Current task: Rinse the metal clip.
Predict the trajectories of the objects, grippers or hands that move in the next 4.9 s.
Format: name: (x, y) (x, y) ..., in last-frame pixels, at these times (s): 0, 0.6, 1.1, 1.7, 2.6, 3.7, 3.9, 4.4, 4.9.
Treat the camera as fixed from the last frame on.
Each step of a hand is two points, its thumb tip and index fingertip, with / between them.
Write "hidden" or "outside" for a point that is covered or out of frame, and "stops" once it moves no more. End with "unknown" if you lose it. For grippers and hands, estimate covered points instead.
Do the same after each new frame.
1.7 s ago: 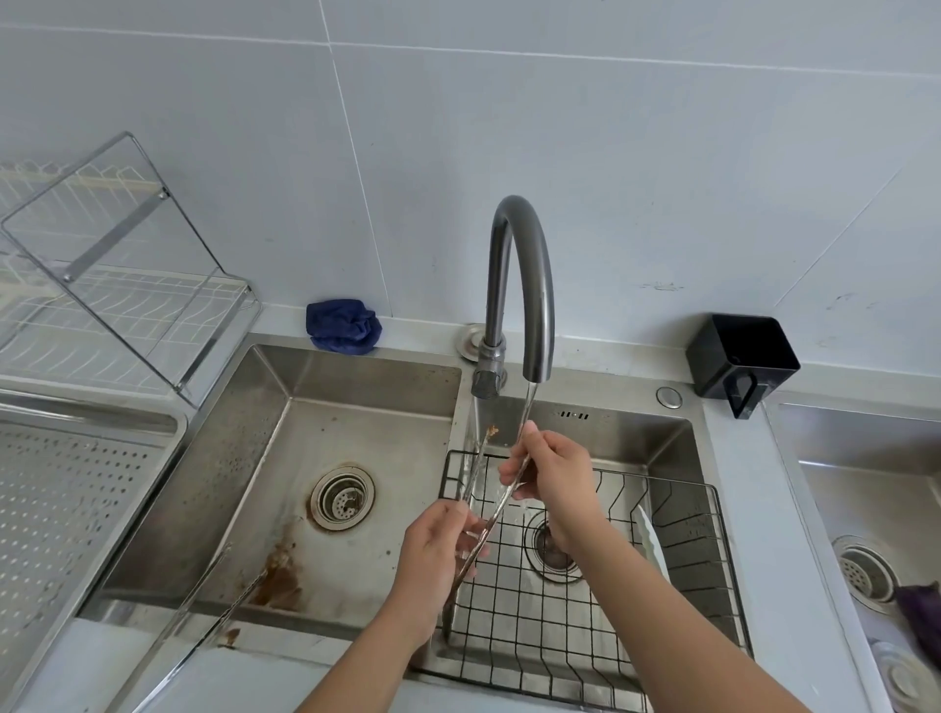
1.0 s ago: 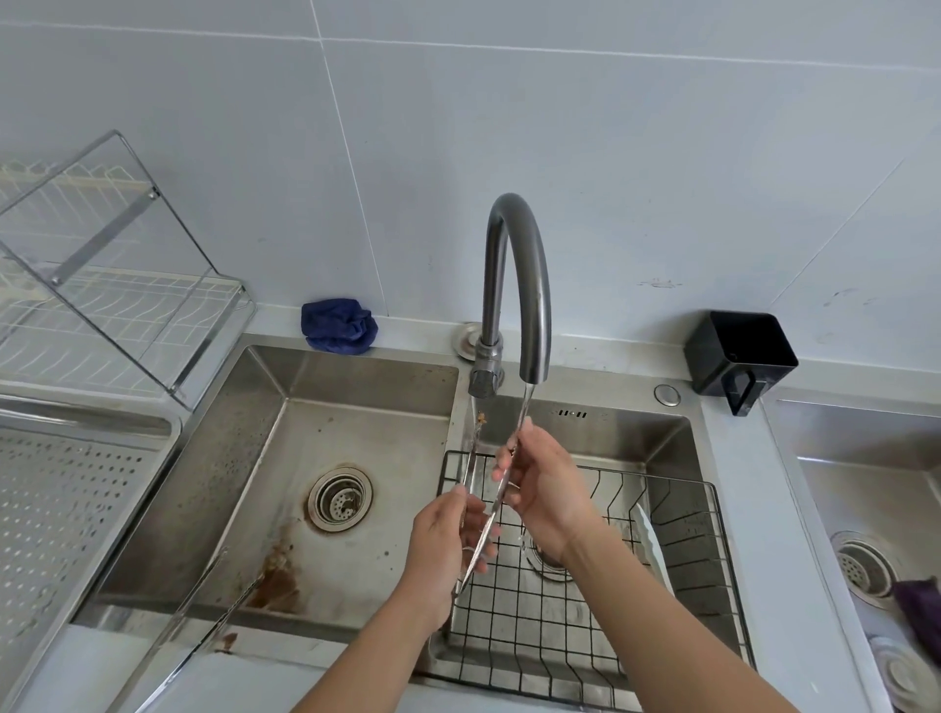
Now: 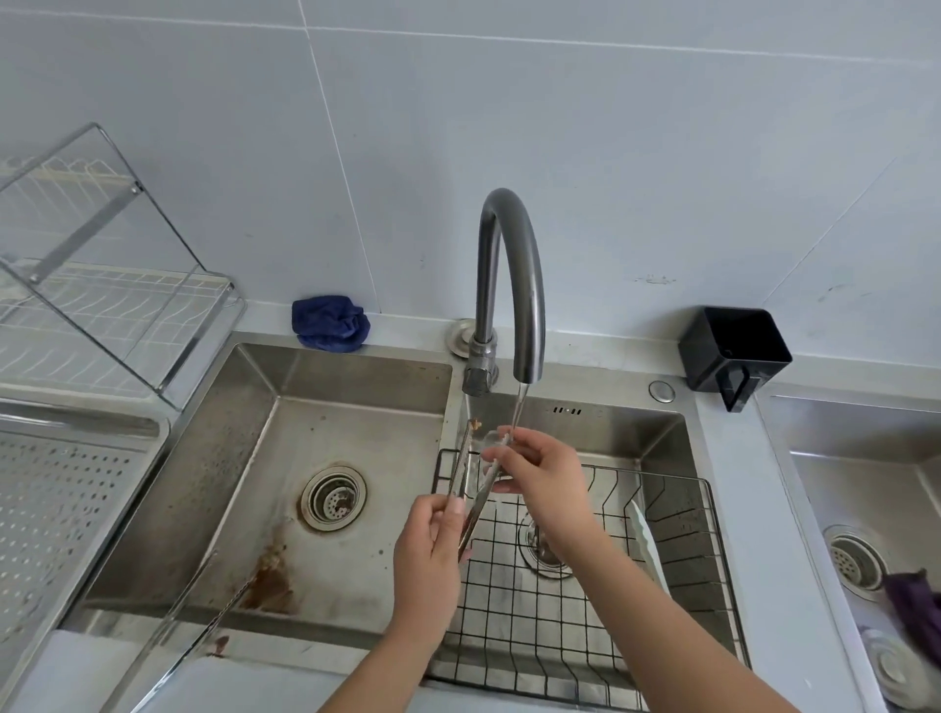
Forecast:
metal tongs: (475, 495) (472, 492) (478, 479) (489, 492) (470, 506) (462, 497) (468, 492) (466, 516) (456, 517)
left hand: (458, 503)/(463, 511) (457, 503)/(462, 512) (456, 458)/(475, 480) (486, 511)/(519, 509) (426, 473)/(496, 500) (436, 467)/(491, 502) (441, 459)/(501, 497) (476, 520)/(485, 533) (448, 522)/(466, 533)
right hand: (497, 452)/(493, 434) (498, 467)/(488, 453) (475, 461)/(484, 467) (534, 419)/(519, 424) (497, 444)/(485, 449) (469, 498)/(470, 480) (495, 452)/(492, 467) (500, 477)/(485, 466) (495, 468)/(476, 474)

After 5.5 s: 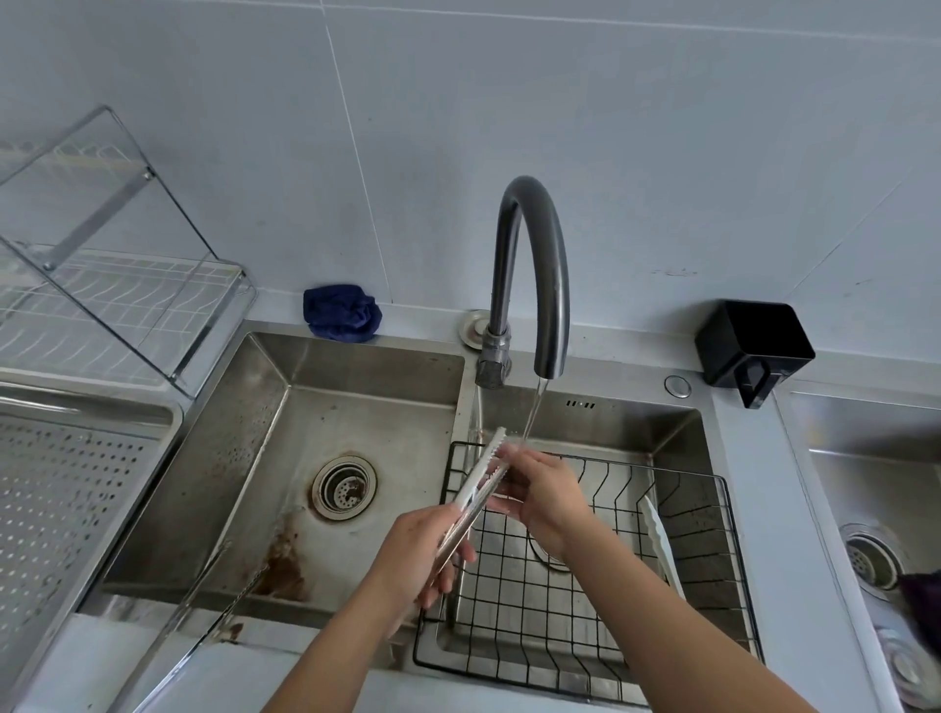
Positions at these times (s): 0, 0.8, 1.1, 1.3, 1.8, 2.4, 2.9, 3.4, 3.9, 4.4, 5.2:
metal tongs: (468, 507) (481, 484) (497, 470) (511, 458) (520, 453) (496, 448) (513, 448) (500, 452) (510, 446) (526, 456) (522, 458)
left hand: (460, 507)/(477, 524) (473, 466)/(486, 493) (493, 449)/(517, 465) (505, 432)/(532, 438) (523, 443)/(528, 435) (496, 449)/(492, 426) (509, 460)/(516, 481) (486, 444)/(502, 468) (508, 424)/(532, 459) (507, 424)/(535, 459) (524, 433)/(544, 446)
right hand: (506, 454)/(488, 459) (481, 460)/(473, 459) (497, 438)/(500, 451) (515, 437)/(521, 450) (534, 448)/(532, 424) (515, 426)/(506, 413) (513, 466)/(520, 435) (513, 427)/(511, 434) (515, 434)/(507, 435) (543, 425)/(534, 429) (536, 461)/(517, 451)

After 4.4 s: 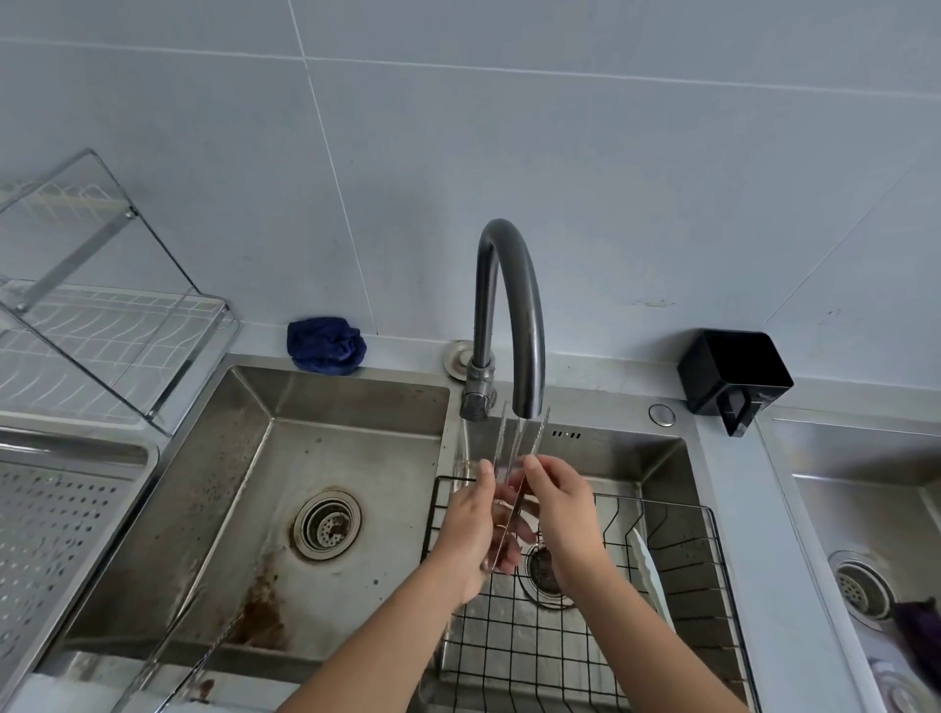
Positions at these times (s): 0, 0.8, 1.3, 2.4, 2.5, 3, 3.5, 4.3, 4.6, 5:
metal tongs: (510, 492) (507, 494) (516, 503) (463, 446) (469, 446) (458, 461) (475, 482) (530, 523) (532, 525) (509, 537)
left hand: (490, 459)/(520, 495) (509, 468)/(529, 481) (485, 429)/(504, 447) (439, 392)/(462, 400) (449, 387)/(465, 400) (448, 420)/(454, 411) (457, 427)/(463, 437) (499, 483)/(504, 472) (487, 459)/(504, 471) (442, 454)/(495, 472)
right hand: (527, 459)/(518, 464) (521, 497)/(501, 487) (527, 558)/(516, 539) (495, 448)/(488, 471) (502, 453)/(494, 472) (485, 513)/(483, 475) (502, 498)/(485, 495) (539, 562)/(526, 552) (540, 565)/(529, 555) (515, 541)/(506, 541)

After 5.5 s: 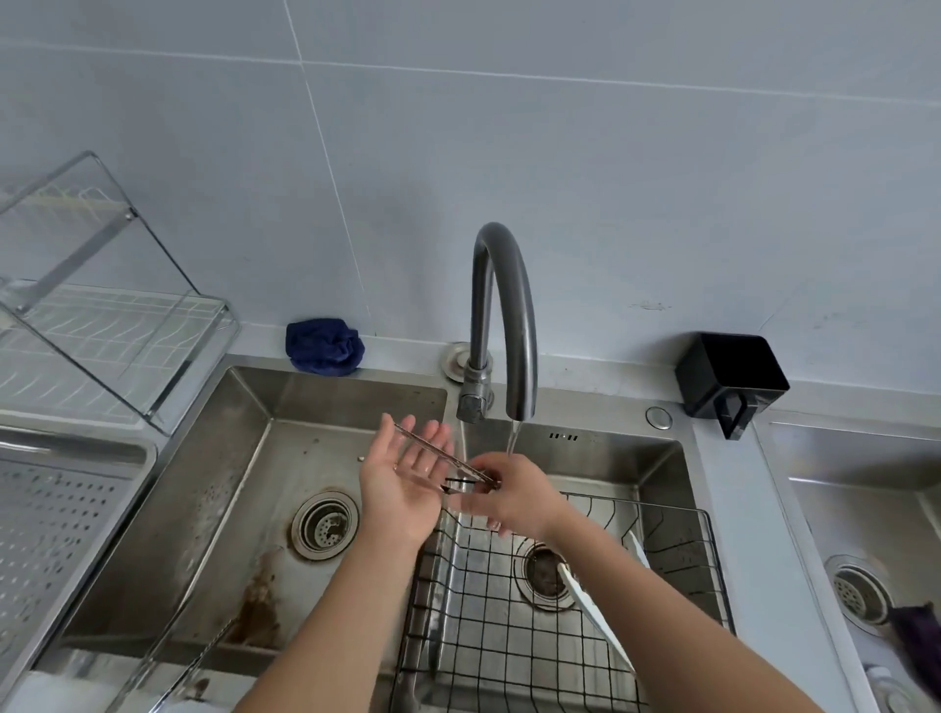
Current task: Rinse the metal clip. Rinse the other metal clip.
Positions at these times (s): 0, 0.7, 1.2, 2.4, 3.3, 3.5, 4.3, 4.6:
metal tongs: (441, 466) (494, 494) (524, 545) (599, 623) (604, 596) stops
metal tongs: (165, 672) (165, 672) (165, 672) (165, 672) (165, 672) (165, 672) (138, 693) (235, 628)
left hand: (396, 414)/(421, 420) (438, 497)/(443, 486) (473, 575)/(458, 514) (470, 580)/(461, 521) (468, 576)/(455, 516) (407, 591)/(390, 536) (200, 675)/(156, 651) (288, 603)/(264, 571)
right hand: (445, 504)/(459, 484) (494, 544)/(501, 509) (526, 599)/(520, 561) (592, 627)/(622, 613) (558, 667)/(573, 641) (519, 670)/(534, 643) (484, 629)/(494, 601) (489, 624)/(497, 600)

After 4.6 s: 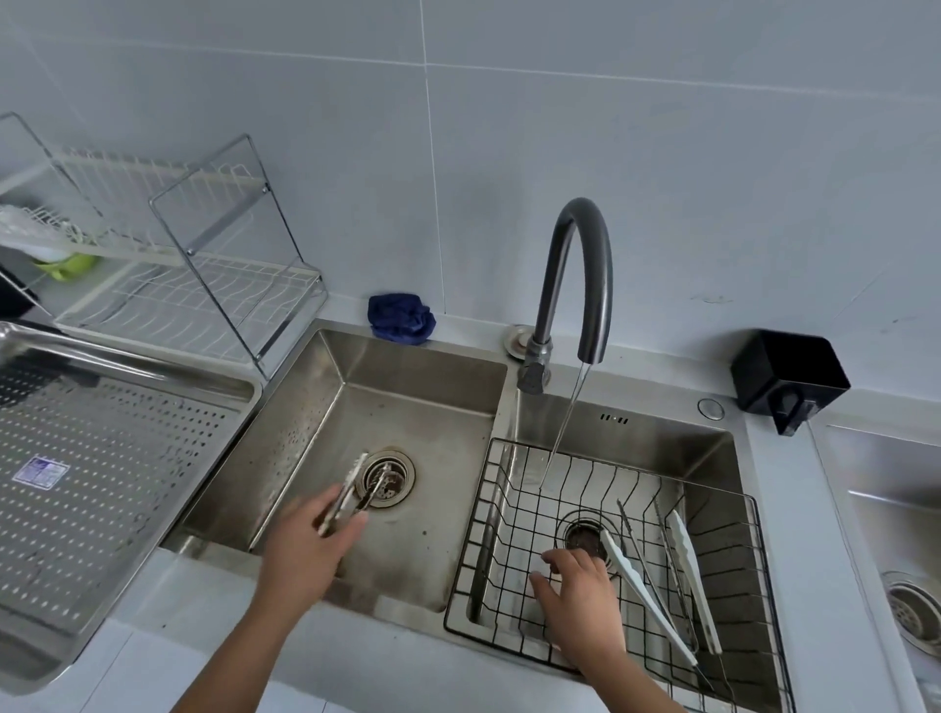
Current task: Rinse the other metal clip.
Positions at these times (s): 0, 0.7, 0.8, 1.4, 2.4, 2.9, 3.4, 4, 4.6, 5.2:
metal tongs: (324, 529) (496, 512) (507, 491) (509, 473) (516, 481) (523, 482) (517, 480) (530, 479) (529, 474) (525, 480)
left hand: (366, 518)/(346, 492) (510, 484)/(527, 490) (515, 500)/(522, 480) (514, 485)/(526, 489) (520, 480)/(530, 492) (528, 486)/(539, 468) (525, 481)/(531, 486) (537, 486)/(533, 496) (529, 492)/(519, 505) (524, 488)/(527, 481)
right hand: (534, 571)/(542, 554) (532, 444)/(520, 464) (548, 434)/(534, 451) (547, 436)/(539, 446) (563, 422)/(538, 436) (564, 430)/(549, 435) (540, 433)/(541, 428) (560, 424)/(556, 443) (556, 412)/(546, 417) (563, 431)/(552, 418)

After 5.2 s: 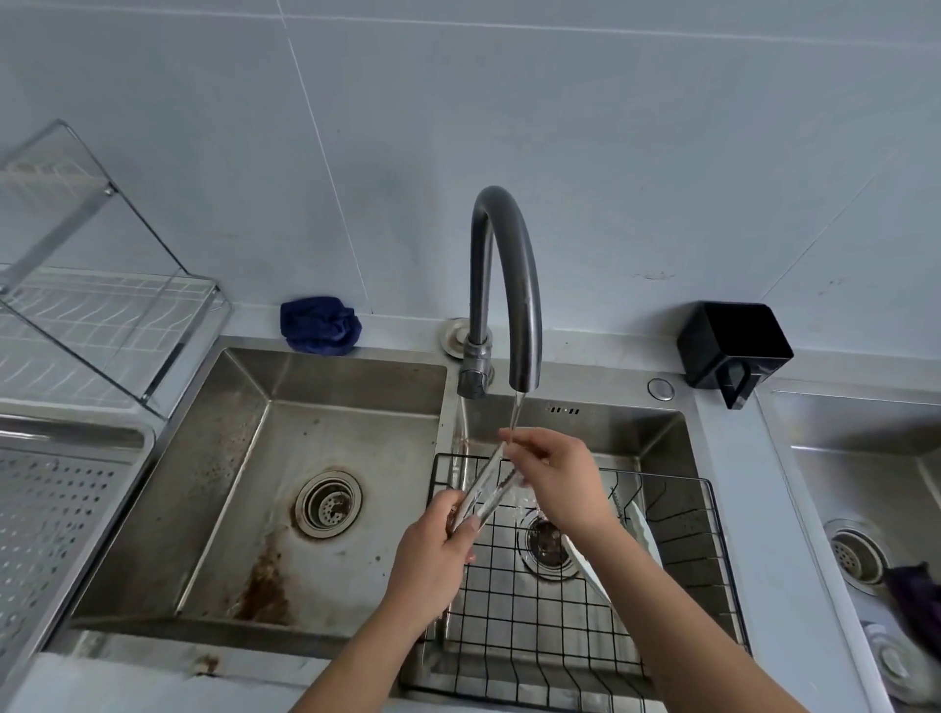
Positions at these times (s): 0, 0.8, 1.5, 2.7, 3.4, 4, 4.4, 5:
metal tongs: (470, 513) (510, 504) (471, 515) (454, 525) (474, 502) (510, 475) (490, 464) (503, 474)
left hand: (473, 514)/(476, 505) (512, 508)/(530, 528) (478, 524)/(515, 531) (473, 560)/(483, 527) (474, 487)/(480, 500) (511, 479)/(525, 514) (484, 449)/(513, 510) (477, 478)/(500, 520)
right hand: (509, 446)/(495, 435) (508, 454)/(498, 443) (497, 449)/(479, 457) (502, 471)/(482, 465) (496, 435)/(497, 446) (480, 401)/(501, 396) (448, 430)/(475, 422) (482, 401)/(503, 405)

